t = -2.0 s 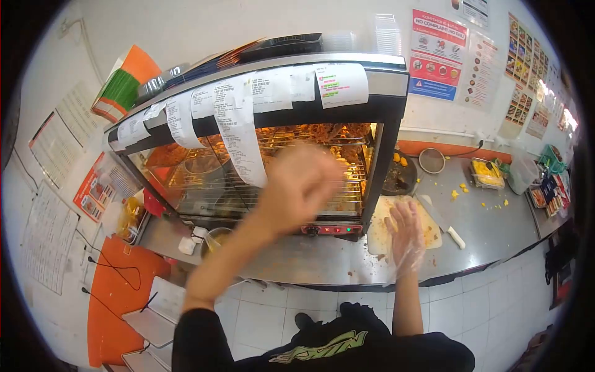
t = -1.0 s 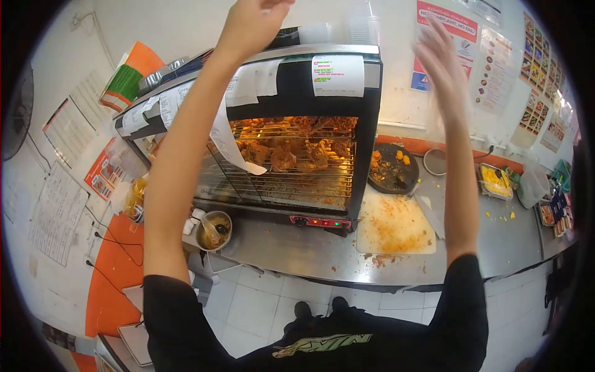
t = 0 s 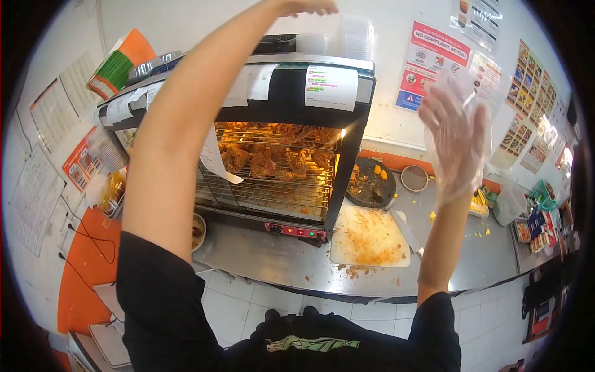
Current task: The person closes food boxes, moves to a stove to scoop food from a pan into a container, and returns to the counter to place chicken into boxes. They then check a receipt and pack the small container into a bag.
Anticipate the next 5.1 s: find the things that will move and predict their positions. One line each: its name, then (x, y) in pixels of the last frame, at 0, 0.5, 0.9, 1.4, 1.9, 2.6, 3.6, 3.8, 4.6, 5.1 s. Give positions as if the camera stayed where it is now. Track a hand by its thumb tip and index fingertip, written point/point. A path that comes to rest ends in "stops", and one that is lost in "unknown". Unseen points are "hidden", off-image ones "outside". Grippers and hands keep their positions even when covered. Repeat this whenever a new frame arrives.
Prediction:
small clear plastic container: (457, 104) (451, 132) (438, 136) (414, 159) outside hidden hidden hidden hidden hidden
clear plastic lid: hidden hidden hidden (251, 26) outside hidden hidden hidden hidden hidden
left hand: (346, 10)/(331, 2) (325, 46)/(328, 28) (324, 41)/(325, 24) (238, 9)/(283, 12) outside unknown
right hand: (482, 105)/(443, 81) (482, 139)/(445, 110) (470, 144)/(434, 114) (442, 165)/(404, 135) outside unknown

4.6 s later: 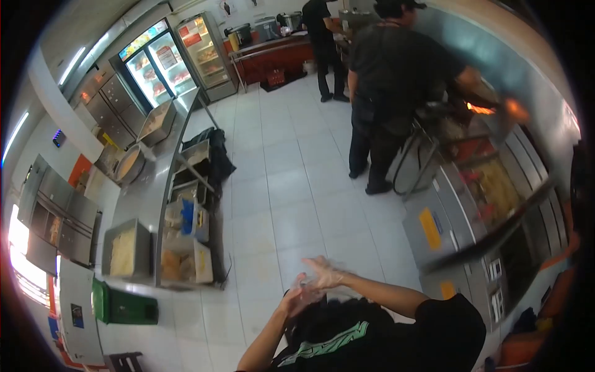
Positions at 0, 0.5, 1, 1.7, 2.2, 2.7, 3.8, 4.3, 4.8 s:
small clear plastic container: (305, 288) (289, 135) (291, 76) (326, 44) (341, 40) (348, 39) (366, 33) (362, 30) (357, 31)
clear plastic lid: (303, 291) (286, 131) (290, 76) hidden hidden hidden hidden hidden hidden
left hand: (302, 291)/(310, 276) (285, 127)/(290, 128) (290, 73)/(293, 75) (325, 43)/(327, 44) (339, 39)/(342, 40) (347, 37)/(351, 39) (365, 30)/(367, 32) (360, 28)/(364, 29) (356, 29)/(360, 31)
right hand: (308, 294)/(304, 262) (291, 143)/(298, 131) (316, 69)/(319, 70) (357, 39)/(359, 41) (362, 41)/(363, 43) (385, 33)/(387, 34) (386, 37)/(388, 38) (378, 30)/(384, 33) (378, 30)/(384, 33)

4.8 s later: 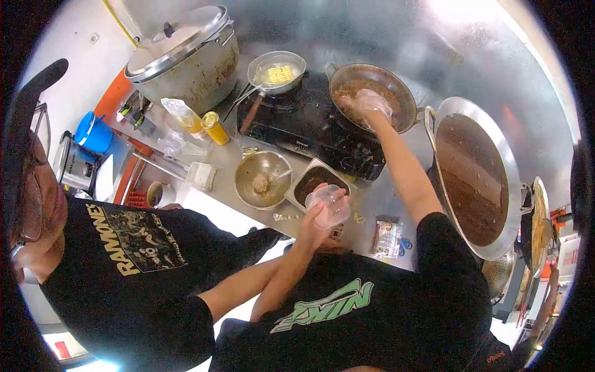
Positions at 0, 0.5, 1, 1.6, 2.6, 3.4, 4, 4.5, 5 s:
small clear plastic container: (328, 206) (316, 177) (330, 139) (319, 144) (332, 126) (330, 122) (330, 126) (336, 126) (328, 128)
metal serving spoon: (367, 102) (372, 101) (341, 124) (345, 123) (351, 107) (339, 114) (358, 112) (354, 113) (343, 121)
left hand: (320, 204)/(327, 184) (299, 170)/(311, 161) (313, 127)/(328, 122) (295, 136)/(319, 129) (314, 113)/(330, 116) (311, 112)/(327, 111) (313, 116)/(328, 116) (318, 117)/(332, 115) (311, 120)/(327, 115)
right hand: (345, 100)/(361, 101) (365, 96)/(376, 109) (350, 122)/(363, 133) (361, 126)/(362, 129) (362, 112)/(363, 112) (353, 127)/(353, 126) (372, 115)/(373, 115) (369, 119)/(370, 120) (357, 132)/(355, 130)

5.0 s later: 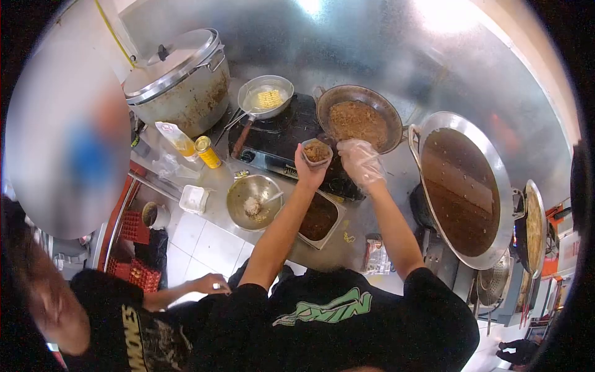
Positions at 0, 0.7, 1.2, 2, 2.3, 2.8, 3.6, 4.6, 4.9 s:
small clear plastic container: (316, 153) (310, 211) (386, 317) outside hidden hidden hidden hidden hidden
left hand: (299, 145)/(315, 140) (291, 201)/(316, 195) (383, 296)/(398, 302) outside unknown
right hand: (343, 156)/(341, 154) (331, 225)/(338, 189) (369, 330)/(411, 304) outside unknown

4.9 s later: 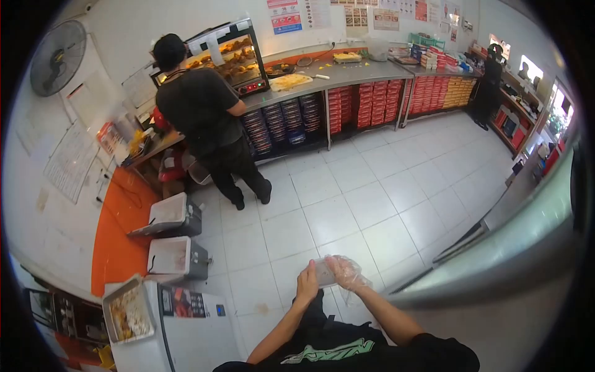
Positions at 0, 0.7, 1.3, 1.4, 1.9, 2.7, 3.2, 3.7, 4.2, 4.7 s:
small clear plastic container: (324, 272) (327, 111) (333, 74) (335, 79) (332, 73) stops
clear plastic lid: (324, 270) (326, 108) (332, 73) (334, 78) (331, 72) stops
left hand: (312, 259)/(322, 268) (319, 105)/(324, 116) (276, 17)/(266, 8) (276, 16)/(266, 7) (282, 8)/outside (228, 25)/(220, 18) (192, 97)/(192, 98) (184, 76)/(185, 73) (155, 48)/(152, 43) (153, 48)/(152, 45)
right hand: (331, 258)/(329, 263) (331, 108)/(330, 115) (333, 74)/(335, 79) (336, 78)/(339, 82) (296, 62)/(296, 57) (253, 101)/(249, 100) (241, 131)/(237, 139) (206, 134)/(207, 136) (209, 121)/(210, 119) (200, 116)/(204, 116)

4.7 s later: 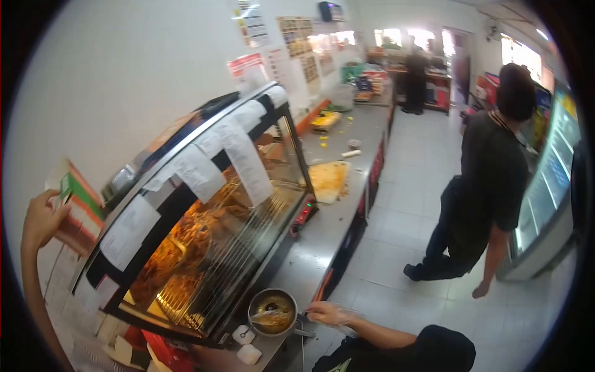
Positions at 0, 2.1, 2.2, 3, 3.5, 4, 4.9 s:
right hand: (312, 316)/(308, 309) (38, 243)/(33, 215) (107, 353)/(84, 319) unknown

